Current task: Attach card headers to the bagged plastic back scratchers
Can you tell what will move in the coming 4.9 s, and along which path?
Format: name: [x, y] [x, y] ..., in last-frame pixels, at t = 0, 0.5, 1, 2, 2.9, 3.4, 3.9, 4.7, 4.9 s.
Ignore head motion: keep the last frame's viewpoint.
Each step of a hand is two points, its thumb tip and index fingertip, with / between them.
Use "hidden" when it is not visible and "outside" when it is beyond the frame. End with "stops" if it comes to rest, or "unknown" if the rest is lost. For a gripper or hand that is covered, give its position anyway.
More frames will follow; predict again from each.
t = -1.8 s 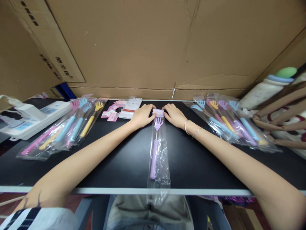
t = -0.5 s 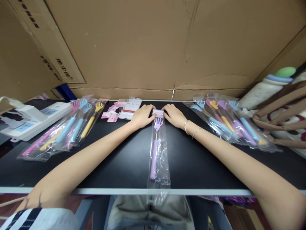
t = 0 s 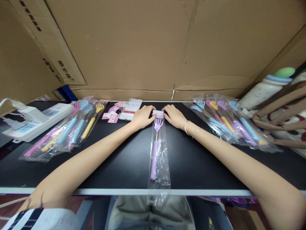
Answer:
bagged purple back scratcher with card header: [156, 147] [155, 147] [156, 147] [156, 147] [156, 148] [155, 148] [155, 149] [134, 142] [128, 139]
left hand: [156, 114]/[155, 111] [156, 114]/[155, 111] [156, 114]/[155, 111] [156, 114]/[155, 112] [155, 114]/[156, 109] [156, 115]/[158, 113] [148, 135]/[156, 135] unknown

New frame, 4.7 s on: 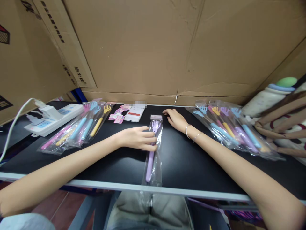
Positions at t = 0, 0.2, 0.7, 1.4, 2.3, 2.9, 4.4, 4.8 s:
bagged purple back scratcher with card header: [137, 142] [132, 139] [76, 116] [74, 122] [78, 121] stops
bagged blue back scratcher: [217, 129] [217, 129] [217, 129] [217, 129] [217, 129] [215, 129] [163, 136] [163, 136]
right hand: [169, 117]/[163, 114] [169, 117]/[163, 114] [170, 118]/[162, 116] [168, 118]/[162, 117] [167, 119]/[162, 119] [194, 114]/[200, 113] [161, 121]/[163, 115] [161, 122]/[167, 113]

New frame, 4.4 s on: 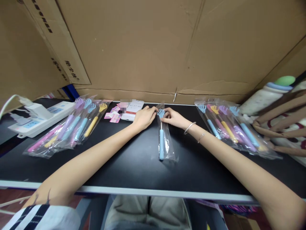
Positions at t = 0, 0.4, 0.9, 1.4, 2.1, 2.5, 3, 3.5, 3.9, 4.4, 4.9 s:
bagged blue back scratcher: [162, 135] [162, 136] [159, 136] [154, 137] [154, 138] [156, 138] [159, 143] [159, 147] [159, 146] [158, 149] [158, 151]
right hand: [160, 120]/[162, 113] [160, 121]/[165, 111] [160, 121]/[160, 114] [162, 117]/[162, 116] [167, 114]/[166, 112] [164, 115]/[163, 111] [161, 117]/[157, 118] [160, 120]/[156, 120] [163, 115]/[159, 115] [165, 116]/[161, 111] [163, 114]/[162, 112]

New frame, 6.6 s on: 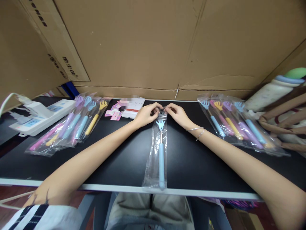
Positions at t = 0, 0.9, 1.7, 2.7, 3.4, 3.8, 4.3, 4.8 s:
pink and white card header: [116, 116] [116, 116] [116, 116] [114, 117] [114, 112] [146, 106] [161, 114] [161, 112]
left hand: [157, 113]/[162, 109] [157, 114]/[162, 110] [122, 106]/[123, 105] [116, 118]/[113, 115] [118, 112]/[113, 111] [148, 106]/[147, 106] [163, 115]/[162, 112] [161, 111]/[159, 111]

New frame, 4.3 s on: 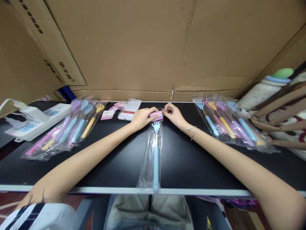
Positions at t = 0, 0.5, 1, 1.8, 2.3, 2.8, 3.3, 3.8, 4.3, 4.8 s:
pink and white card header: [156, 116] [156, 113] [157, 112] [157, 113] [157, 114] [162, 106] [160, 107] [156, 112] [157, 110] [158, 109]
left hand: [158, 116]/[158, 113] [156, 112]/[155, 112] [154, 110]/[154, 109] [153, 110]/[154, 108] [155, 110]/[157, 109] [156, 116]/[158, 114] [156, 116]/[155, 116] [153, 110]/[154, 111] [152, 108]/[155, 107] [152, 109]/[155, 108]
right hand: [162, 111]/[165, 110] [160, 111]/[161, 112] [160, 110]/[162, 110] [161, 109]/[160, 109] [158, 112]/[156, 111] [163, 106]/[165, 107] [162, 107]/[163, 108] [158, 110]/[159, 112] [160, 108]/[160, 110] [161, 107]/[160, 109]

